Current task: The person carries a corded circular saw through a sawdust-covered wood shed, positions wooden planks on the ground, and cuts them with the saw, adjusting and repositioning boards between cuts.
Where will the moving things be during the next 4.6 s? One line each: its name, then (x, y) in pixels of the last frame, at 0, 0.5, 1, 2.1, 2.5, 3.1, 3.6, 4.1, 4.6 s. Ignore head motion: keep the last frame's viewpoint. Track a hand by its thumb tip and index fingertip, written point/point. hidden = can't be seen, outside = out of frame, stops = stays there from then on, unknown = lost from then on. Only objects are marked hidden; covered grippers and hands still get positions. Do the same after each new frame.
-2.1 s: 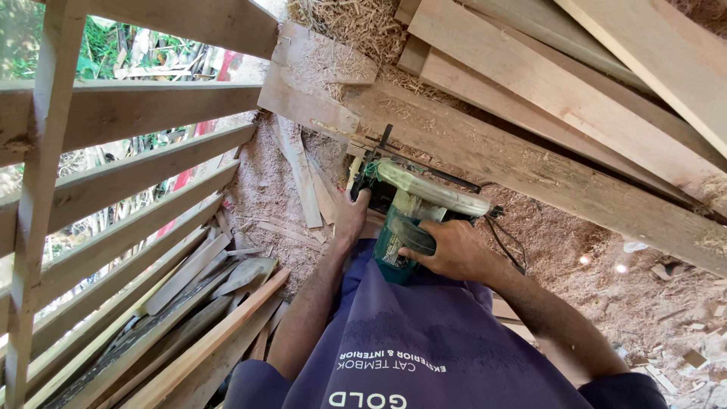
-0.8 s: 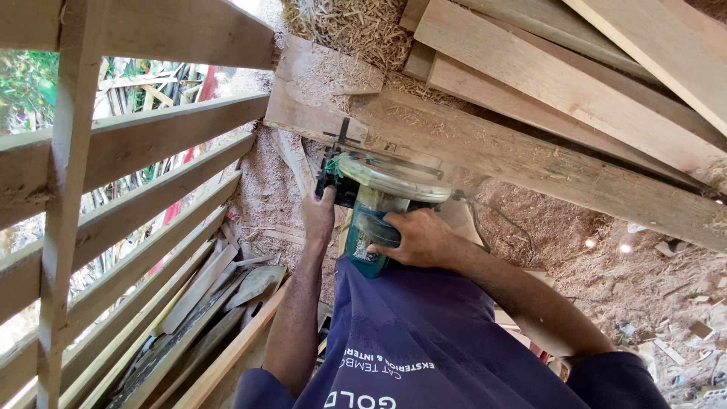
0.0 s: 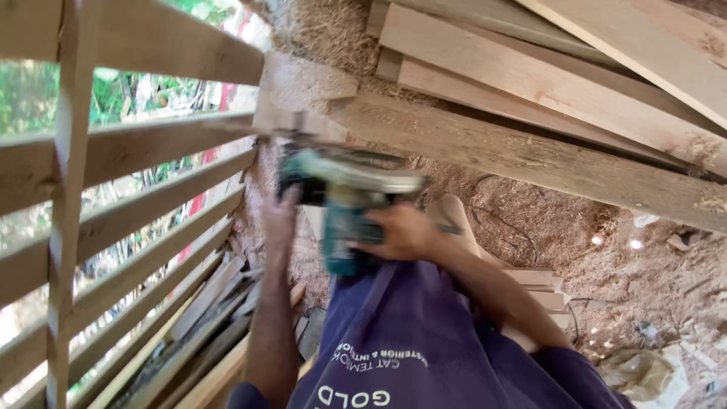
green circular saw: (346, 202) (529, 241) (490, 245) (403, 204) (382, 202) (351, 196) (323, 197) (541, 277) (539, 285)
left hand: (298, 187)/(297, 193) (344, 165)/(351, 179) (335, 153)/(337, 165) (358, 191)/(361, 204) (338, 188)/(343, 205) (307, 186)/(306, 207) (255, 190)/(265, 204) (346, 146)/(350, 166) (345, 177)/(349, 155)
right hand: (358, 249)/(372, 232) (514, 282)/(529, 275) (471, 291)/(483, 275) (399, 245)/(413, 226) (378, 241)/(393, 222) (338, 241)/(353, 219) (326, 245)/(338, 225) (516, 310)/(531, 303) (522, 322)/(534, 317)

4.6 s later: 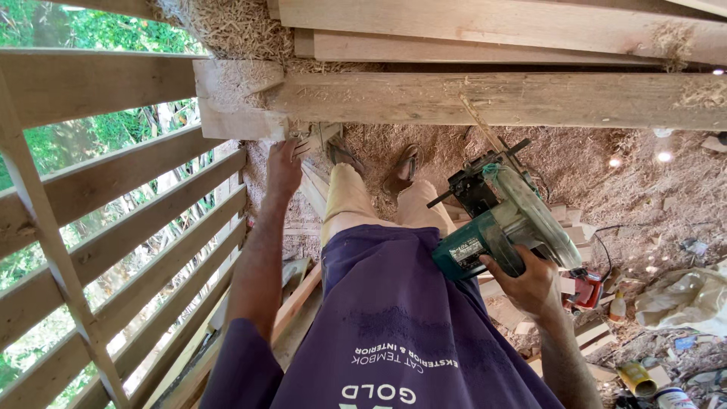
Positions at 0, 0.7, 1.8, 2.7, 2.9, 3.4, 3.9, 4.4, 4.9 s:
green circular saw: (502, 222) (436, 183) (338, 174) (277, 176) (354, 172) (549, 166) (560, 78) (502, 36) (455, 41)
short pale wooden plank: (304, 145) (301, 134) (301, 134) (301, 134) (301, 134) (305, 130) (308, 168) (358, 201) (409, 219)
left hand: (299, 155)/(297, 134) (299, 149)/(280, 138) (302, 173)/(312, 190) (237, 182)/(248, 197) (266, 165)/(290, 173) (299, 119)/(307, 133) (373, 213)/(343, 219) (389, 227)/(383, 233) (420, 266)/(422, 264)
right hand: (485, 262)/(504, 255) (420, 233)/(436, 218) (329, 214)/(343, 194) (276, 224)/(285, 205) (359, 220)/(373, 200) (532, 196)/(556, 177) (565, 107)/(580, 81) (512, 63)/(525, 29) (459, 50)/(469, 36)

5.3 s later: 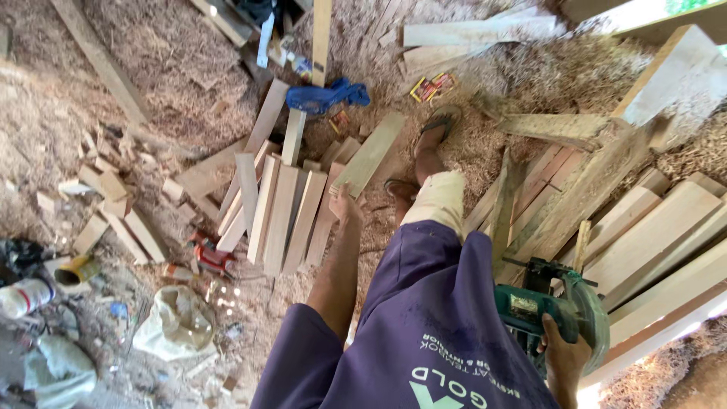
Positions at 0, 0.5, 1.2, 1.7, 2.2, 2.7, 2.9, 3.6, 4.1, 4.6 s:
green circular saw: (557, 312) (532, 311) (537, 323) (537, 330) (508, 318) (501, 310) (498, 313) (480, 324) (478, 324) (471, 320)
short pale wooden plank: (369, 155) (460, 60) stops
short pale wooden plank: (304, 222) (304, 222) (304, 222) (304, 222) (321, 225) (442, 150) (502, 146) (564, 150) (555, 161) (554, 164)
left hand: (345, 171)/(340, 172) (346, 196)/(337, 194) (331, 203)/(322, 188) (346, 204)/(339, 188) (306, 235)/(293, 221) (433, 161)/(424, 147) (500, 152)/(485, 143) (573, 152)/(555, 141) (602, 161)/(576, 154) (598, 163)/(583, 151)
right hand: (546, 316)/(547, 321) (519, 319)/(521, 322) (538, 338)/(547, 340) (523, 352)/(527, 357) (492, 332)/(496, 337) (477, 324)/(483, 326) (474, 327)/(481, 326) (455, 333)/(471, 331) (452, 332)/(468, 331) (442, 331)/(459, 326)

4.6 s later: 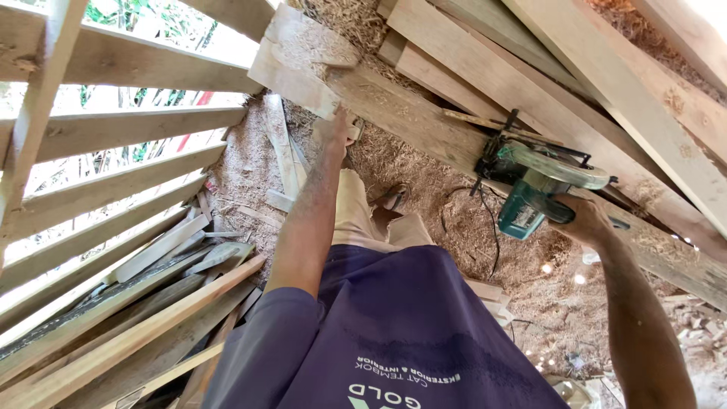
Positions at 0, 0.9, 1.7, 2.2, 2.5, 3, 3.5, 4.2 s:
green circular saw: (536, 184) (410, 183) (383, 185) (378, 181) (370, 176) (358, 184) (345, 190) (333, 190)
left hand: (346, 98)/(340, 101) (361, 167)/(350, 162) (347, 166)/(344, 176) (338, 164)/(336, 175) (332, 162)/(329, 173) (319, 166)/(319, 176) (305, 174)/(305, 179) (290, 171)/(291, 180)
right hand: (542, 224)/(542, 199) (409, 221)/(420, 202) (385, 217)/(393, 209) (382, 216)/(385, 206) (374, 213)/(378, 202) (358, 218)/(363, 206) (343, 229)/(344, 209) (330, 233)/(330, 212)

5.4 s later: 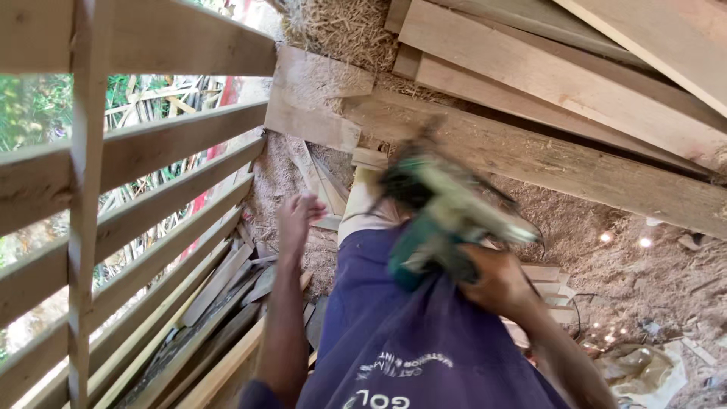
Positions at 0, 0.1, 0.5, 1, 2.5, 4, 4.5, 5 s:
green circular saw: (445, 216) (510, 225) (562, 298) (555, 298) (425, 206) (367, 220) (361, 219) (347, 217)
left hand: (308, 195)/(317, 197) (328, 189)/(338, 191) (349, 153)/(362, 166) (362, 167)/(358, 155) (381, 192)/(379, 206) (320, 210)/(319, 232) (316, 211)/(314, 229) (299, 209)/(298, 226)
right hand: (456, 277)/(457, 248) (498, 279)/(509, 256) (548, 322)/(555, 318) (545, 322)/(551, 316) (443, 248)/(441, 233) (382, 272)/(378, 254) (376, 272)/(370, 254) (355, 264)/(351, 247)

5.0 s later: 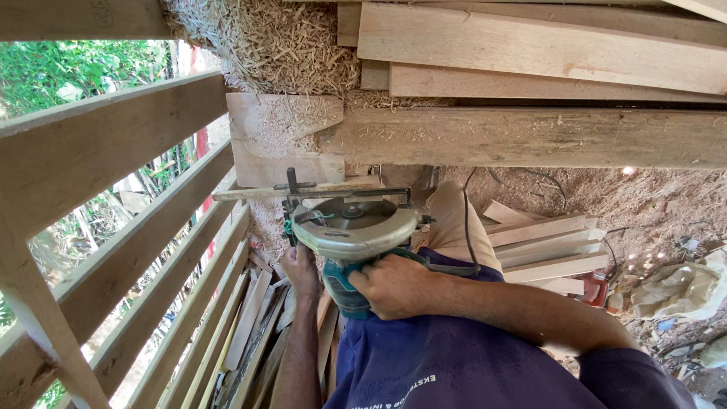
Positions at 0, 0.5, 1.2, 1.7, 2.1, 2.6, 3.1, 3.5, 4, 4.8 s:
green circular saw: (352, 241) (321, 249) (586, 309) (581, 317) (573, 290) (551, 257) (557, 257) (558, 255) (562, 252) (547, 298)
short pale wooden plank: (362, 181) hidden hidden hidden (371, 246) (352, 216) (350, 289) (246, 378) (329, 157) (352, 159)
left hand: (301, 240)/(305, 257) (268, 254)/(278, 269) (394, 143)/(390, 150) (448, 152)/(431, 161) (375, 204)/(365, 208) (303, 212)/(309, 213) (269, 327)/(277, 319) outside (353, 251)/(340, 236) (357, 144)/(338, 114)
right hand: (374, 299)/(365, 283) (367, 311)/(358, 296) (575, 325)/(577, 313) (590, 320)/(584, 312) (574, 282)/(568, 291) (549, 262)/(550, 269) (539, 259)/(543, 264) (538, 252)/(544, 258) (539, 255)/(548, 253) (523, 284)/(533, 284)

